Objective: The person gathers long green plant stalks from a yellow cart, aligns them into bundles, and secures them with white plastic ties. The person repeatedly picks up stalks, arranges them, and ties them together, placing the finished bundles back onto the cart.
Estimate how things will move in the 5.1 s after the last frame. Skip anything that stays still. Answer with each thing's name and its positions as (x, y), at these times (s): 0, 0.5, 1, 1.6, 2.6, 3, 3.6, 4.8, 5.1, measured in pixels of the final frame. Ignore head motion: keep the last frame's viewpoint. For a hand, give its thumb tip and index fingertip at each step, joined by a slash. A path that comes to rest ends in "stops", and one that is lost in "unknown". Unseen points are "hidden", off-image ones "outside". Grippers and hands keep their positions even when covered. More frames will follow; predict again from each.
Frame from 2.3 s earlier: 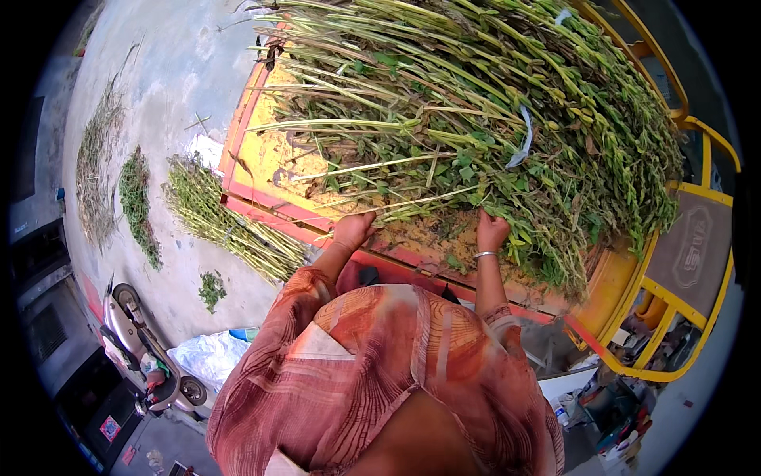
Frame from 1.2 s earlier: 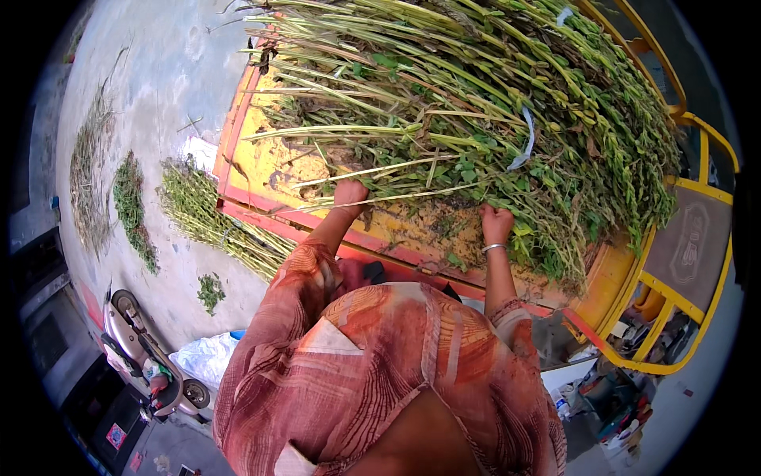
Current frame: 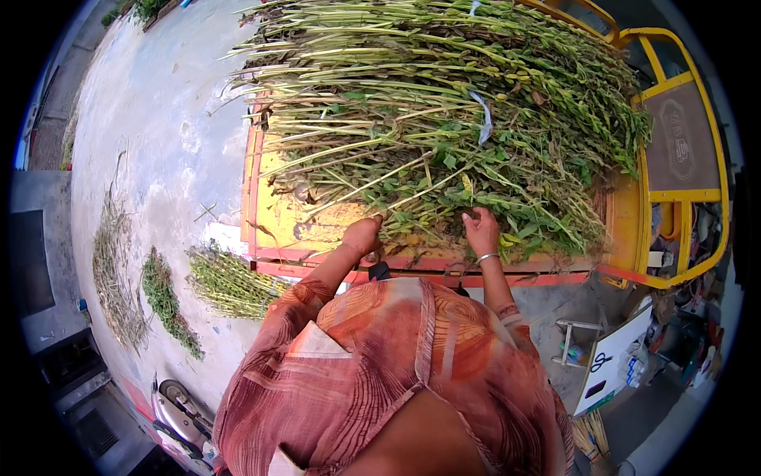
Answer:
single thin stalk: hidden hidden hidden hidden (322, 262) (328, 266) (381, 231) hidden hidden
left hand: (378, 242)/(376, 227) (378, 244)/(368, 210) (346, 195)/(330, 193) (316, 203)/(330, 213) (248, 249)/(261, 256) (264, 254)/(275, 257) (326, 222)/(336, 221) (313, 303)/(310, 305) (373, 275)/(369, 248)
right hand: (465, 215)/(475, 210) (400, 221)/(409, 198) (407, 206)/(393, 181) (461, 205)/(440, 182) (419, 224)/(418, 214) (410, 225)/(410, 211) (470, 235)/(470, 227) (375, 212)/(381, 212) (303, 252)/(303, 248)

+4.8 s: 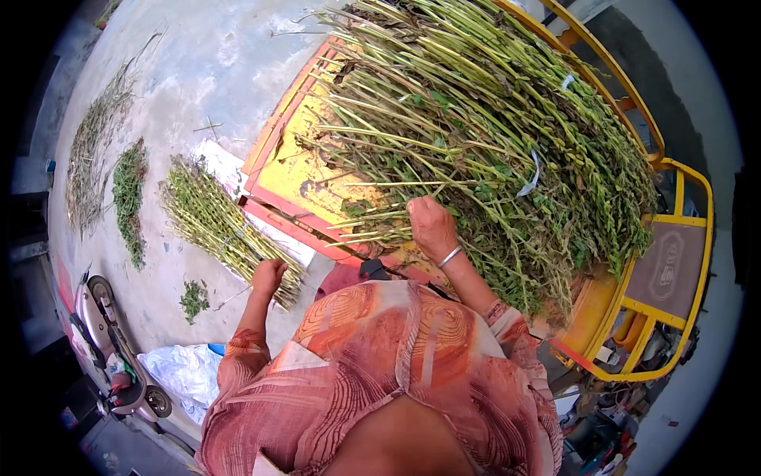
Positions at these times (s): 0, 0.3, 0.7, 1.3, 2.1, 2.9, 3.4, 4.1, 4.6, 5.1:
bunch of long green and tan stalks: hidden hidden (436, 189) (421, 223) (433, 212) (426, 215) (427, 202) (421, 214) (420, 222) (431, 214)
left hand: (293, 267)/(288, 268) (376, 266)/(379, 239) (342, 188)/(359, 194) (339, 192)/(354, 206) (396, 195)/(403, 188) (345, 181)/(360, 205) (369, 174)/(379, 156) (384, 200)/(379, 198) (374, 198)/(383, 185) (370, 187)/(385, 184)
right hand: (408, 210)/(412, 212) (327, 217)/(327, 213) (438, 177)/(444, 169) (440, 222)/(453, 200) (429, 199)/(439, 204) (473, 179)/(467, 168) (465, 218)/(459, 202) (414, 187)/(416, 183) (440, 219)/(438, 218) (443, 208)/(445, 200)

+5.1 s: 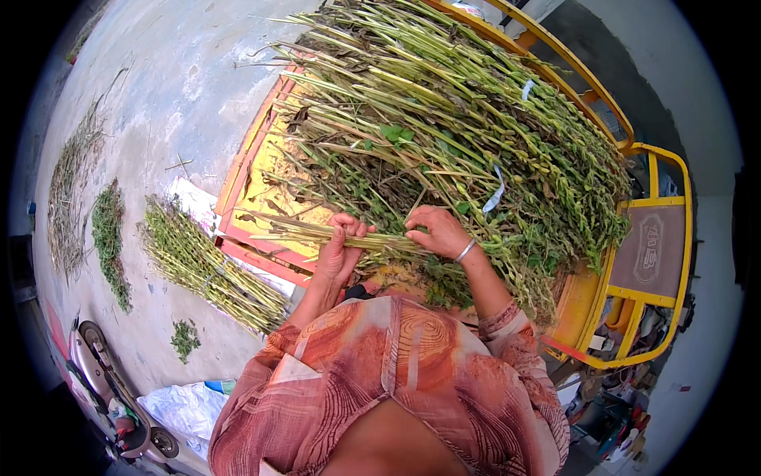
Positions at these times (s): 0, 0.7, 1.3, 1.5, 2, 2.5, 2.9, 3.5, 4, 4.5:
bunch of long green and tan stalks: (398, 244) (403, 260) (401, 256) (399, 262) (398, 249) (386, 265) (387, 262) (402, 287) (411, 301) (424, 306)
left hand: (335, 228)/(350, 222) (334, 229)/(343, 232) (338, 227)/(345, 230) (344, 229)/(351, 227) (340, 227)/(349, 218) (347, 249)/(362, 246) (355, 257)/(367, 247) (368, 278)/(372, 280) (379, 290)/(387, 287) (384, 293)/(391, 295)
right hand: (409, 235)/(412, 227) (472, 236)/(475, 216) (433, 211)/(455, 189) (441, 240)/(437, 215) (445, 259)/(444, 240) (384, 233)/(395, 203) (385, 258)/(385, 244) (379, 183)/(386, 173) (365, 257)/(354, 248) (541, 204)/(526, 211)

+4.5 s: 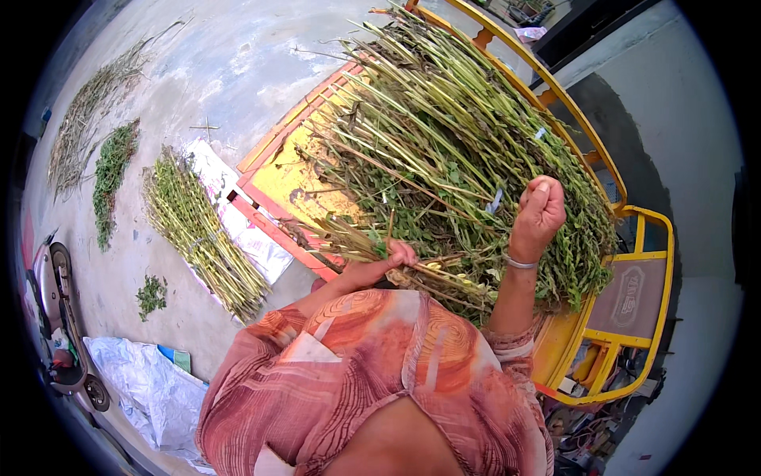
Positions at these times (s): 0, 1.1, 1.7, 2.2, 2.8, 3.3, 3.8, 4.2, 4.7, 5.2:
bunch of long green and tan stalks: (428, 274) (473, 276) (400, 225) (393, 218) (402, 219) (413, 239) (405, 240) (429, 248) (539, 280) (540, 304)
left hand: (396, 252)/(399, 260) (398, 217)/(403, 249) (323, 180)/(332, 194) (341, 181)/(344, 181) (350, 189)/(356, 172) (351, 218)/(347, 214) (352, 225)/(352, 219) (386, 238)/(382, 229) (512, 268)/(492, 245) (572, 377)/(536, 349)
right hand: (540, 182)/(528, 187) (449, 239)/(460, 220) (465, 260)/(465, 256) (407, 192)/(407, 182) (401, 222)/(400, 199) (417, 192)/(421, 187) (390, 232)/(387, 219) (402, 254)/(390, 215) (447, 303)/(462, 291) (466, 250)/(475, 245)

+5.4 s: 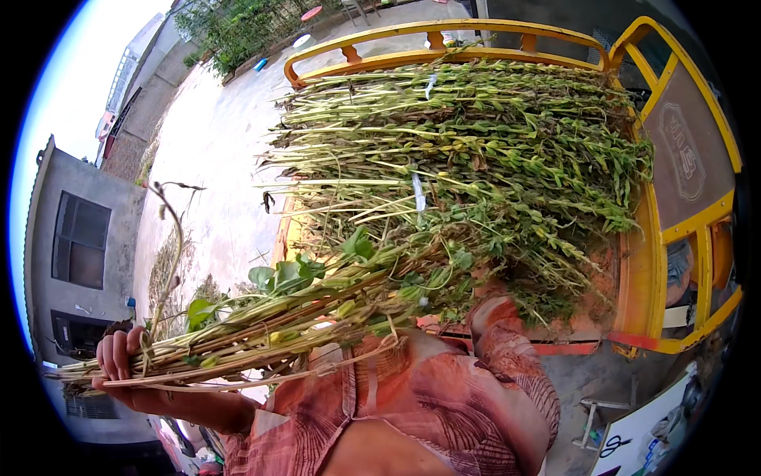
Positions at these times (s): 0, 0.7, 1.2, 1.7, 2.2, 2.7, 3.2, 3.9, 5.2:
bunch of long green and tan stalks: (309, 315) (242, 244) (387, 64) (429, 74) (453, 82) (468, 88) (452, 129) (436, 125) (432, 138)
left hand: (95, 382)/(109, 374) (32, 284)/(37, 275) (36, 227)/(43, 214) unknown
right hand: (463, 240)/(472, 231) (461, 288)/(465, 284) (497, 197)/(499, 204) (494, 201)/(496, 211) (481, 203)/(503, 188) (470, 205)/(501, 184) (458, 204)/(477, 169) (427, 159)/(425, 106) (461, 218)/(456, 221)

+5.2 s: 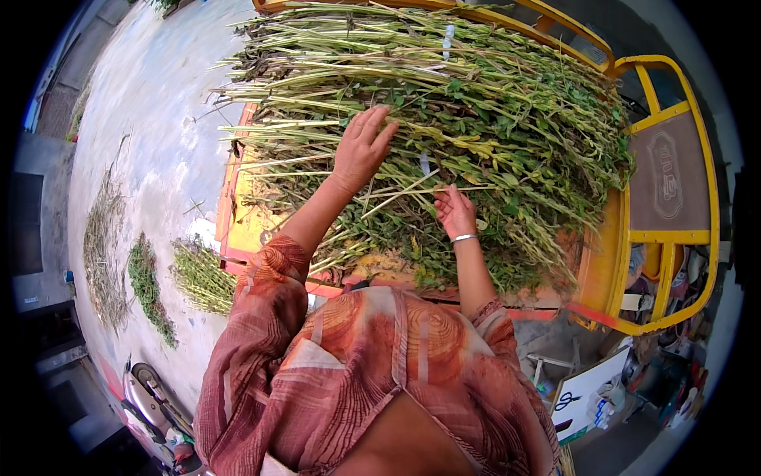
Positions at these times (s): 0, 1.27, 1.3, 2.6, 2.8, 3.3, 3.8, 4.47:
bunch of dark stalks with green pods: hidden (332, 206) (332, 206) (321, 232) (323, 226) (312, 233) (286, 228) outside
left hand: (380, 142)/(393, 123) (298, 234)/(303, 233) (294, 231)/(299, 230) (283, 219)/(288, 215) (285, 213)/(289, 211) (268, 213)/(279, 208) (237, 216)/(245, 203) unknown
right hand: (452, 187)/(442, 188) (361, 219)/(354, 190) (362, 224)/(354, 194) (350, 199)/(352, 186) (342, 210)/(346, 197) (339, 232)/(343, 227) (334, 257)/(337, 224) (597, 214)/(714, 226)

